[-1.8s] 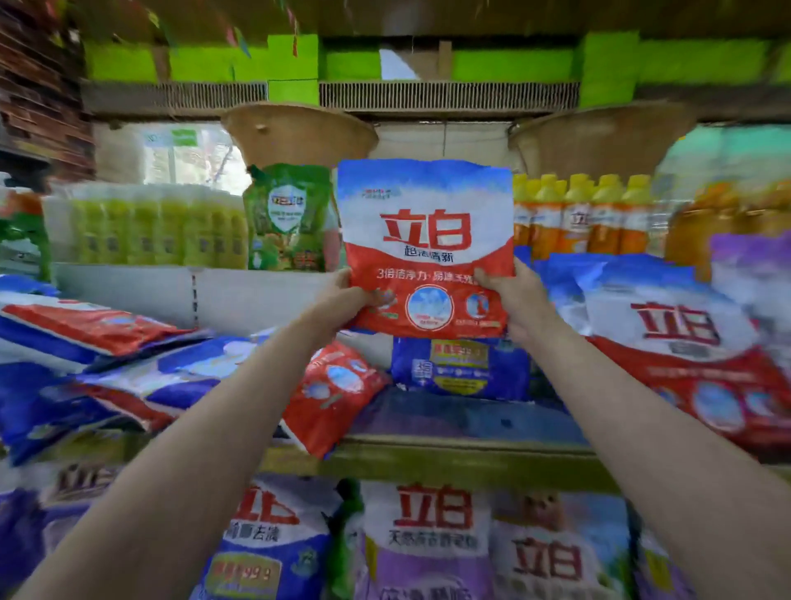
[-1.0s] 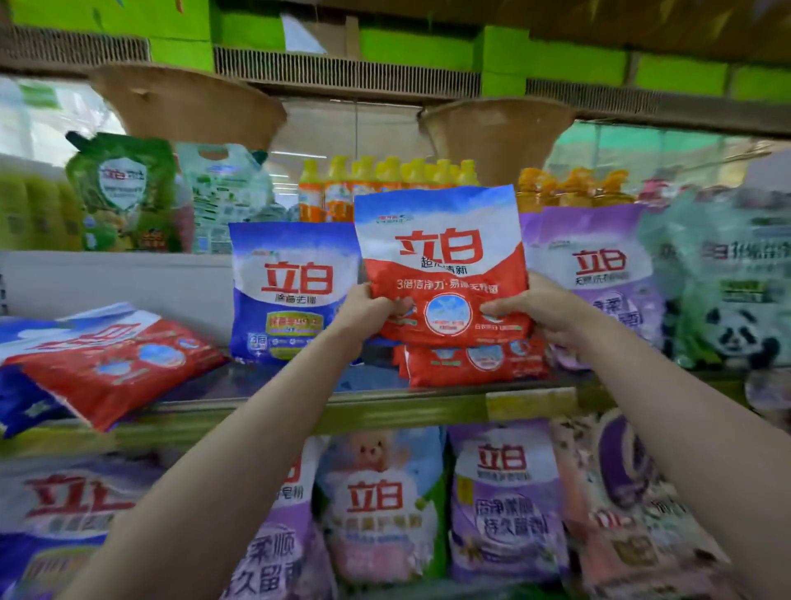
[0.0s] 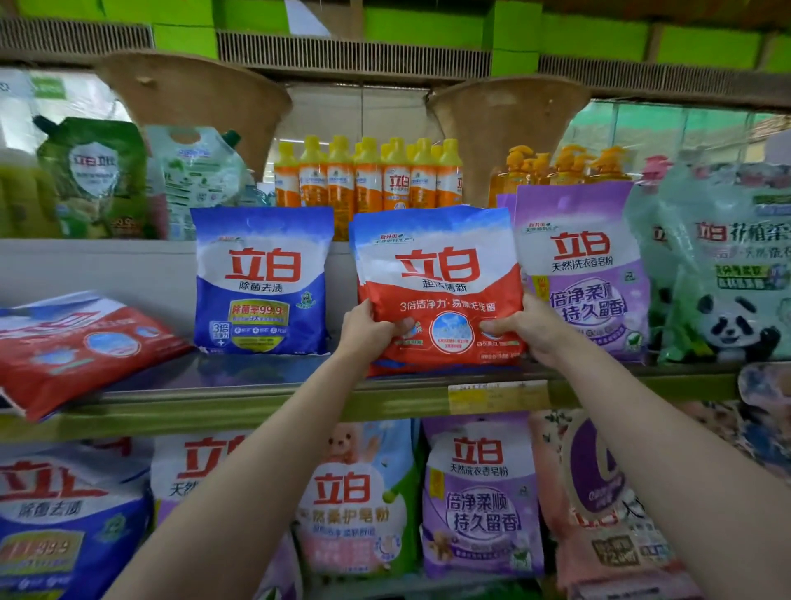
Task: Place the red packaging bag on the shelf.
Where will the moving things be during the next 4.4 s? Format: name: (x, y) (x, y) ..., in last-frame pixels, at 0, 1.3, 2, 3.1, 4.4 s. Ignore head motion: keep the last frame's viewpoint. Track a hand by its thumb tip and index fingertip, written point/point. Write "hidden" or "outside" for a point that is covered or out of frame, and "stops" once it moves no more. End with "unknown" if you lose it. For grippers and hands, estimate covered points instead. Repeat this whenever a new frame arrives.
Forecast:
red and white detergent bag: (439, 288) (411, 292) stops
red and white detergent bag: hidden (79, 200) (63, 264) (37, 306) (37, 306)
red and white detergent bag: (80, 346) (80, 346) (80, 346) outside outside
left hand: (422, 319)/(398, 305) (20, 287)/(12, 299) (22, 298)/(17, 306) (52, 254)/(51, 243) (43, 270)/(38, 231)
right hand: (473, 325)/(480, 290) (159, 238)/(169, 227) (140, 292)/(177, 275) (152, 184)/(149, 195) (91, 260)/(108, 235)

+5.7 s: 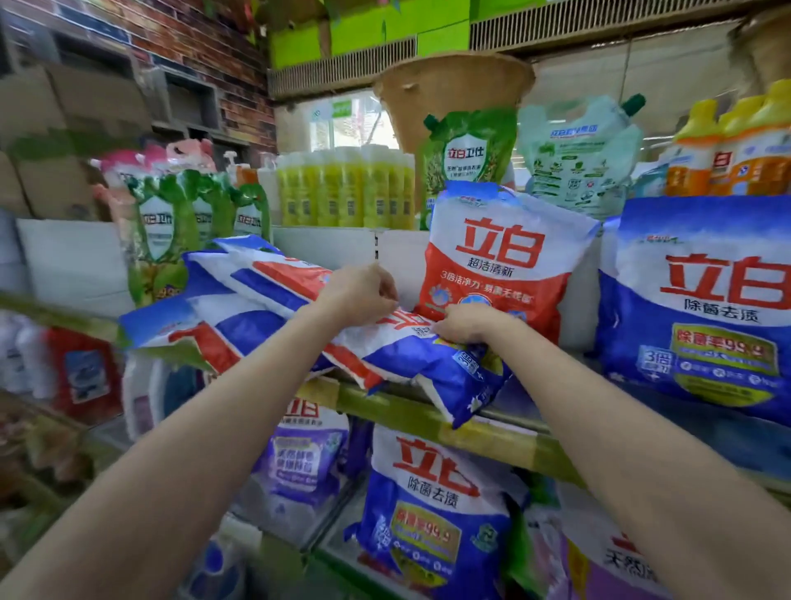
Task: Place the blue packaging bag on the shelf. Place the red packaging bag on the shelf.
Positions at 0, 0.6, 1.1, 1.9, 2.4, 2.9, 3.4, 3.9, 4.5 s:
blue and white detergent bag: (433, 353) (437, 359) (548, 313) (656, 257) (640, 225) outside outside (757, 327) (757, 327)
red and white detergent bag: (282, 275) (282, 275) (282, 275) (282, 275) (282, 275) (282, 275) (282, 275) (282, 275) (317, 276)
left hand: (394, 300)/(396, 300) (398, 305)/(399, 303) (427, 248)/(363, 247) (495, 172)/(505, 194) (487, 181)/(491, 209) (728, 330)/(713, 326) (712, 364)/(648, 336) (426, 329)/(416, 322) (290, 248)/(261, 261)
right hand: (434, 322)/(449, 319) (459, 327)/(476, 333) (548, 253)/(550, 244) (709, 155)/(677, 174) (663, 237)/(663, 252) outside outside (492, 333)/(504, 314) (348, 281)/(356, 292)

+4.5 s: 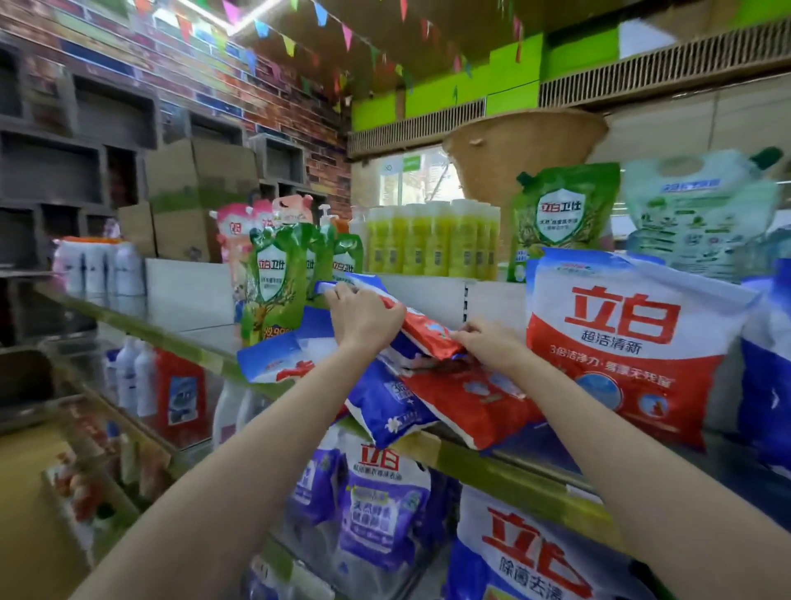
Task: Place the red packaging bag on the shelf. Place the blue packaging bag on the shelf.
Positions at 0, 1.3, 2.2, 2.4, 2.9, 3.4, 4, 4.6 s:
red and white detergent bag: (410, 324) (569, 288) (632, 368) (638, 383) (659, 424) stops
blue and white detergent bag: (398, 350) (398, 350) (398, 350) (398, 350) (384, 334) (403, 332) (458, 285) outside
left hand: (395, 298)/(365, 308) (511, 294)/(521, 280) (554, 363)/(535, 342) (519, 328)/(505, 318) (377, 304)/(342, 282) (399, 317)/(385, 264) (407, 284)/(411, 246) (725, 303)/(703, 323)
right hand: (448, 333)/(454, 343) (608, 304)/(619, 283) (707, 382)/(751, 330) (636, 349)/(634, 307) (429, 342)/(425, 340) (432, 341)/(433, 334) (479, 307)/(493, 304) outside

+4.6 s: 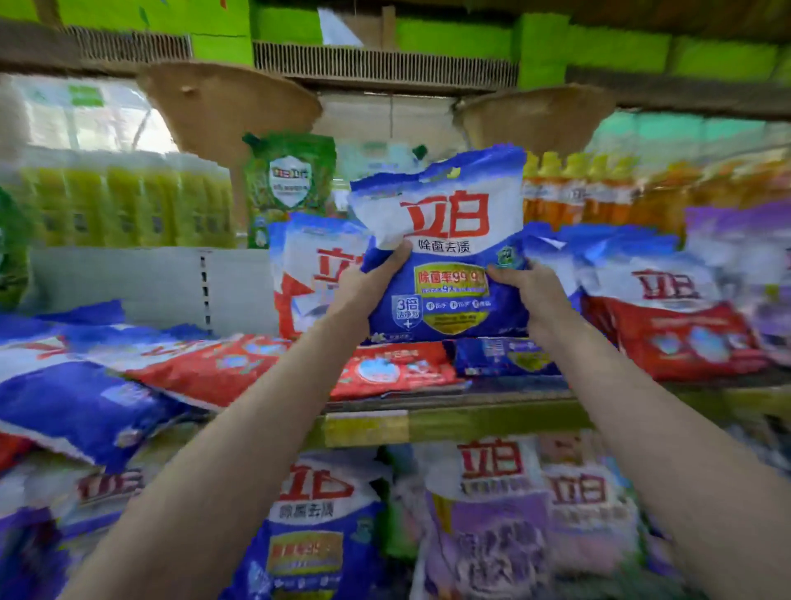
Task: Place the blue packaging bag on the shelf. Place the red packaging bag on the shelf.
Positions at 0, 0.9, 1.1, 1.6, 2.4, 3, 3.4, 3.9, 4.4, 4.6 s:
blue and white detergent bag: (445, 247) (541, 315) (537, 313) (531, 312) stops
red and white detergent bag: (210, 367) (210, 367) (210, 367) (210, 367) (229, 363) (216, 245) (305, 264) (368, 305) (364, 309) (347, 283)
left hand: (408, 250)/(399, 265) (522, 369)/(473, 328) (526, 363)/(479, 324) (426, 344)/(401, 316) (223, 331)/(177, 320) (182, 272)/(134, 190) (257, 288)/(248, 270) (334, 311)/(321, 306) (325, 313)/(319, 309) (304, 292)/(298, 289)
right hand: (480, 269)/(485, 264) (568, 349)/(564, 328) (566, 343)/(572, 308) (473, 327)/(467, 311) (231, 342)/(224, 339) (274, 261)/(265, 281) (355, 258)/(350, 251) (415, 294)/(413, 297) (409, 308)/(403, 304) (392, 288)/(393, 286)

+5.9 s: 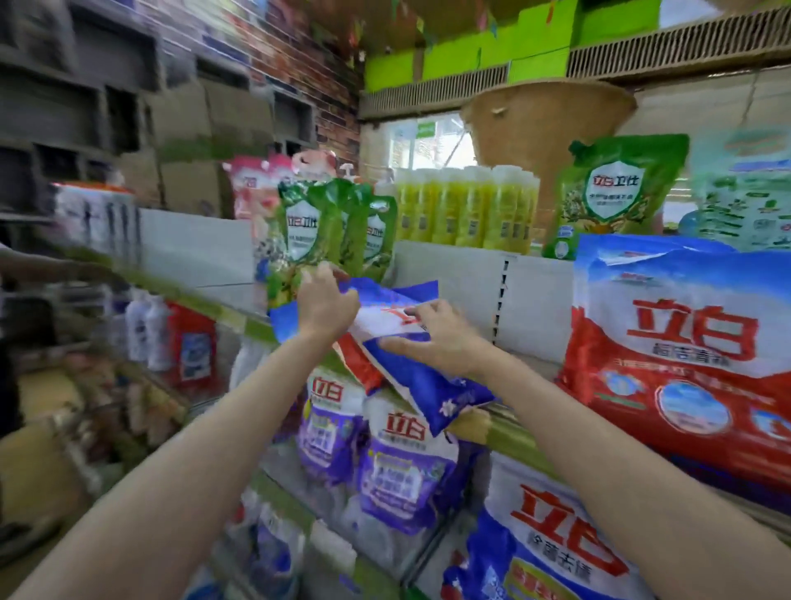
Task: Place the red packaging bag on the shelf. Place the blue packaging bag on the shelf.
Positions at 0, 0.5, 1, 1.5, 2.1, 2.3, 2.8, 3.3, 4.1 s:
red and white detergent bag: (350, 353) (357, 337) (392, 240) (388, 194) (428, 191) (512, 225) (705, 345) (697, 354) (691, 361)
blue and white detergent bag: (414, 349) (450, 328) (469, 330) (488, 341) (488, 341) (488, 341) (488, 341) (488, 341) (457, 325)
left hand: (344, 292)/(338, 283) (328, 333)/(317, 363) (365, 210)/(365, 215) (333, 161)/(328, 159) (336, 151)/(336, 154) (413, 185)/(410, 193) (659, 397)/(621, 339) (624, 403)/(599, 331) (433, 288)/(389, 304)
right hand: (380, 346)/(403, 310) (419, 325)/(431, 296) (420, 298)/(437, 294) (441, 228)/(440, 243) (502, 183)/(504, 193) (606, 200)/(609, 212) outside (743, 395)/outside (507, 328)/(505, 318)

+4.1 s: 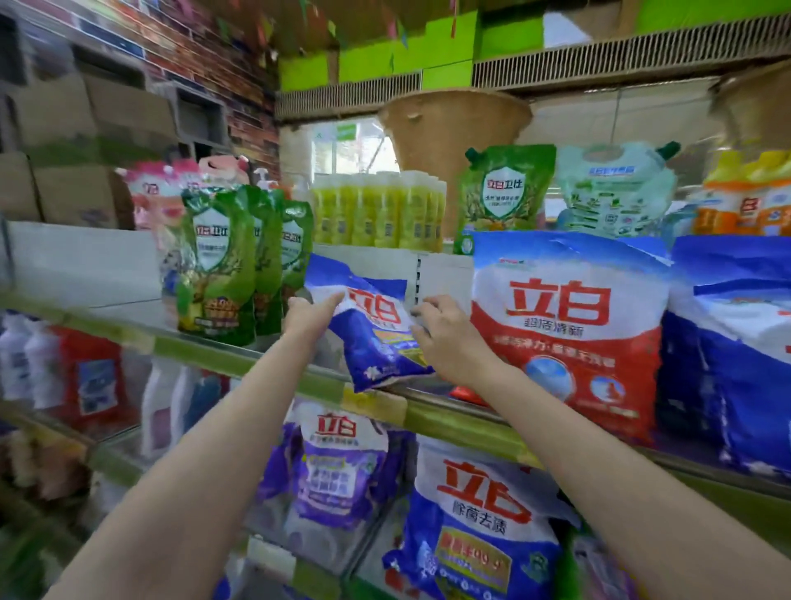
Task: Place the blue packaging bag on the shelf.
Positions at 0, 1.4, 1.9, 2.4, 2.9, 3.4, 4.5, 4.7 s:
blue and white detergent bag: (371, 322) (389, 275) (397, 284) (385, 284) (394, 282) (385, 281) (384, 270) (385, 272)
left hand: (349, 289)/(310, 308) (370, 311)/(365, 279) (360, 336)/(364, 314) (347, 322)/(347, 310) (360, 327)/(357, 309) (361, 260)/(358, 263) (349, 215)/(349, 215) (351, 221)/(350, 222)
right hand: (415, 320)/(414, 311) (429, 273)/(439, 270) (419, 326)/(430, 313) (406, 348)/(427, 322) (428, 338)/(438, 320) (425, 254)/(443, 253) (445, 212)/(444, 236) (447, 216)/(443, 235)

